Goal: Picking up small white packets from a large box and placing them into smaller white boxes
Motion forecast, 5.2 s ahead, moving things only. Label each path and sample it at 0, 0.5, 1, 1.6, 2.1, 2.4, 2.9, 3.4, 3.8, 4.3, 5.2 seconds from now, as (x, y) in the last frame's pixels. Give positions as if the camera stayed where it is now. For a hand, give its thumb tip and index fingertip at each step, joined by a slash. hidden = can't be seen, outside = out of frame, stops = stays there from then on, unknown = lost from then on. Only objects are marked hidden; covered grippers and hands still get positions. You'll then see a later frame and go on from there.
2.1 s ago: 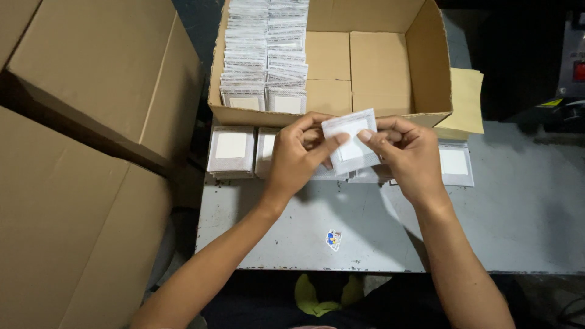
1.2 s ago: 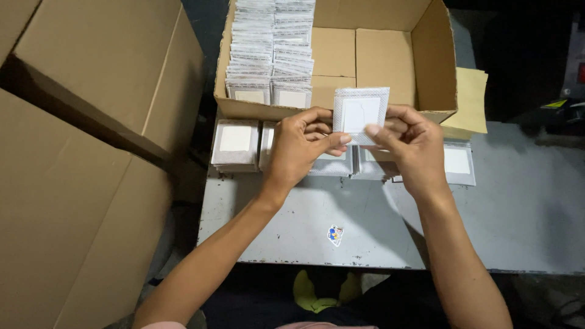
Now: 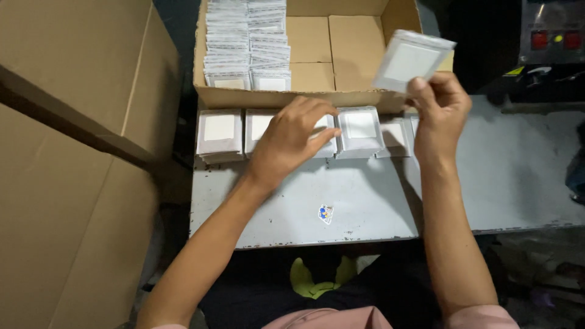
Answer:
small bunch of white packets: (412, 62) (462, 103) (402, 130) (402, 129) (396, 130) (396, 130) (396, 130) (396, 130) (396, 130) hidden hidden
small bunch of white packets: (229, 82) (229, 82) (229, 82) (229, 82) (229, 82) (229, 82) (229, 82) (229, 82) (231, 81) (262, 52) (332, 102)
left hand: (336, 130)/(337, 112) (354, 151)/(353, 131) (355, 150)/(357, 130) (357, 155)/(360, 121) (337, 109)/(325, 94) (221, 58)/(236, 45) (195, 70)/(204, 50) (195, 71)/(204, 53) (191, 61)/(203, 45) (233, 48)/(216, 27) (318, 92)/(310, 104)
right hand: (414, 80)/(420, 77) (470, 117)/(474, 119) (411, 138)/(421, 121) (396, 142)/(402, 123) (412, 131)/(416, 122) (412, 108)/(413, 108) (273, 74)/(269, 69) (238, 79)/(234, 65) (236, 75)/(235, 74) (283, 34)/(287, 25) (352, 100)/(355, 97)

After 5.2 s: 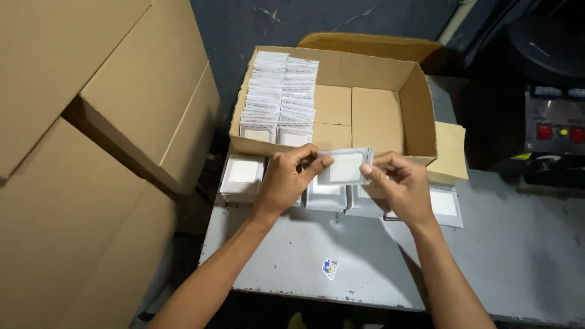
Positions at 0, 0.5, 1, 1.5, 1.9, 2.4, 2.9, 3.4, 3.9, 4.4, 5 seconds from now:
small bunch of white packets: (346, 166) (355, 178) (353, 193) (360, 185) (359, 200) (363, 191) (362, 185) (356, 183) (353, 182) (361, 169) (360, 174)
left hand: (331, 160)/(324, 168) (342, 176)/(334, 179) (347, 177)/(344, 181) (347, 184)/(340, 186) (347, 180)/(347, 188) (351, 194)/(338, 191) (346, 188)/(338, 189) (348, 179)/(337, 186) (336, 167)/(329, 190) (347, 174)/(336, 198) (344, 171)/(335, 177)
right hand: (362, 169)/(365, 166) (361, 175)/(361, 173) (353, 183)/(353, 180) (366, 169)/(366, 167) (357, 178)/(359, 178) (363, 169)/(363, 170) (363, 171)/(374, 149) (380, 162)/(378, 148) (361, 175)/(371, 146) (354, 181)/(374, 137) (355, 185)/(365, 173)

